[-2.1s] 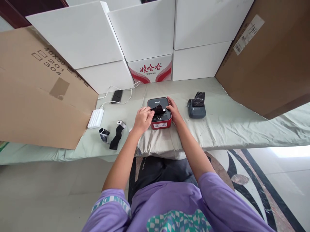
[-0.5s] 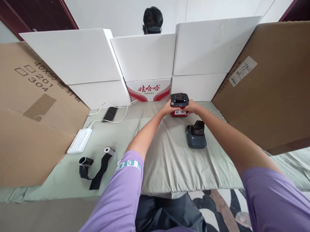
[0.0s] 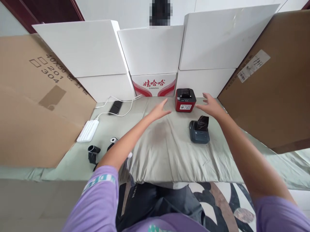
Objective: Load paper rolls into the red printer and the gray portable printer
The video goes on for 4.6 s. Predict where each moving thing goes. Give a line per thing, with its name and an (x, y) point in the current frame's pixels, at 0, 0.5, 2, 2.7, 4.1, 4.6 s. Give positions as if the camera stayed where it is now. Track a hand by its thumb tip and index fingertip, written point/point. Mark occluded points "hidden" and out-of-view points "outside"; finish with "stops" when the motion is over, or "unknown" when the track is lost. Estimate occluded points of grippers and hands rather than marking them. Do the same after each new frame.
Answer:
gray portable printer: (199, 132) (198, 130) (160, 140) (160, 139) (159, 140) (161, 138)
paper roll with short black tail: (202, 123) (202, 123) (161, 133) stops
left hand: (170, 111)/(167, 98) (132, 158)/(134, 149) (159, 147)/(154, 136) (157, 146)/(153, 137) (151, 146)/(152, 137) (150, 145)/(152, 137)
right hand: (195, 106)/(202, 94) (190, 138)/(209, 129) (160, 149)/(167, 138) (159, 148)/(167, 138) (164, 144)/(166, 132) (169, 125)/(165, 120)

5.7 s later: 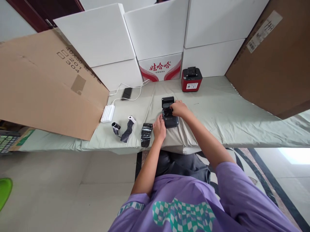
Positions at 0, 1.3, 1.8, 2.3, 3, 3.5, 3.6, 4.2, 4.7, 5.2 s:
paper roll with short black tail: (169, 111) (140, 111) stops
white paper roll with glossy black tail: (146, 131) (146, 131) (143, 131) (139, 126) (170, 110) stops
right hand: (172, 114)/(170, 112) (141, 112)/(137, 110) (147, 127)/(145, 127) (146, 127)/(139, 124) (175, 112)/(173, 107) (172, 112)/(168, 107) (172, 112)/(167, 108) (177, 102)/(175, 94) (174, 113)/(169, 105) (173, 115)/(170, 104)

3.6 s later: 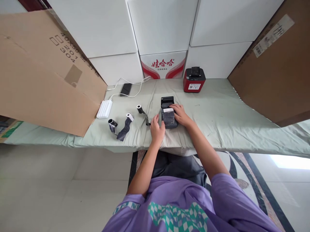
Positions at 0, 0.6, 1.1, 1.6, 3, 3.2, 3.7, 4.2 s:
red printer: (194, 80) (194, 80) (194, 80) (194, 80) (194, 80) (194, 80) (195, 80) (172, 92)
gray portable printer: (169, 114) (170, 114) (170, 118) (170, 118) (203, 106) stops
white paper roll with glossy black tail: (168, 113) (171, 113) (171, 113) (171, 113) (205, 101) stops
paper roll with dark gray tail: (195, 72) (195, 72) (195, 72) (195, 72) (195, 72) (195, 72) (196, 72) (172, 84)
left hand: (162, 122)/(159, 115) (162, 122)/(160, 115) (164, 121)/(165, 113) (165, 121)/(163, 114) (197, 111)/(197, 102) (199, 110)/(201, 102) (194, 78)/(192, 75) (165, 96)/(161, 88)
right hand: (172, 113)/(168, 107) (179, 103)/(177, 94) (174, 113)/(169, 104) (173, 115)/(171, 104) (199, 112)/(202, 105) (204, 110)/(205, 105) (196, 85)/(197, 81) (178, 101)/(178, 91)

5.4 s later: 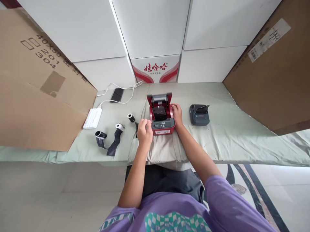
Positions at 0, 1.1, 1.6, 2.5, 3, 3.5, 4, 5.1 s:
paper roll with short black tail: (132, 119) (132, 119) (132, 119) (132, 119) (132, 119) (135, 111) (162, 114) (161, 112)
paper roll with dark gray tail: (159, 112) (163, 112) (161, 116) (116, 112) (122, 112) stops
left hand: (149, 121)/(150, 126) (163, 115)/(161, 116) (161, 116)/(162, 112) (120, 108)/(117, 105) (125, 108)/(125, 106) (136, 114)/(138, 109) (162, 115)/(164, 111) (153, 113)/(154, 106)
right hand: (173, 105)/(172, 105) (172, 104)/(170, 105) (172, 104)/(170, 105) (171, 105)/(170, 105) (171, 105)/(170, 105) (171, 105)/(170, 105) (171, 105)/(170, 105) (170, 112)/(168, 99)

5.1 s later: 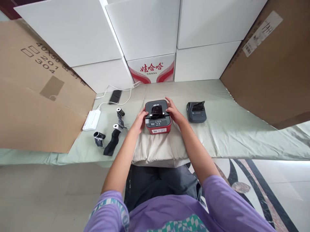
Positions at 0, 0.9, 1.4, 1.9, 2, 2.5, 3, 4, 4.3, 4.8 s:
red printer: (157, 117) (167, 100) (183, 84) stops
gray portable printer: (196, 112) (196, 112) (196, 112) (196, 113) (191, 113) (157, 122) (156, 123) (157, 123) (156, 121) (156, 119)
paper roll with short black tail: (157, 111) (166, 93) (185, 76) stops
white paper roll with glossy black tail: (198, 106) (198, 106) (198, 106) (197, 107) (192, 108) (157, 118) (156, 119) (157, 118) stops
left hand: (149, 112)/(150, 106) (159, 103)/(159, 93) (179, 82)/(176, 78) (191, 127)/(190, 107) (188, 127)/(186, 106) (155, 136)/(152, 119) (156, 135)/(151, 119) stops
right hand: (166, 111)/(164, 98) (170, 110)/(171, 95) (184, 92)/(185, 84) (202, 107)/(199, 104) (199, 107)/(196, 103) (163, 114)/(161, 110) (164, 115)/(163, 111) (165, 115)/(165, 109) (164, 117)/(162, 111) (163, 110)/(159, 107)

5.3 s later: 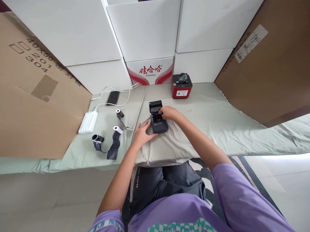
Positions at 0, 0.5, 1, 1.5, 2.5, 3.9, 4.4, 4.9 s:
white paper roll with glossy black tail: (157, 117) (159, 116) (121, 94) (114, 105) (104, 119) stops
white paper roll with long black tail: (118, 131) (118, 131) (118, 131) (118, 131) (129, 116) (161, 127) stops
right hand: (163, 118)/(158, 116) (164, 117)/(158, 115) (126, 96)/(118, 89) (104, 122)/(100, 119) (129, 118)/(129, 112) (160, 113)/(157, 110) (160, 119)/(157, 111) (159, 116)/(158, 112)

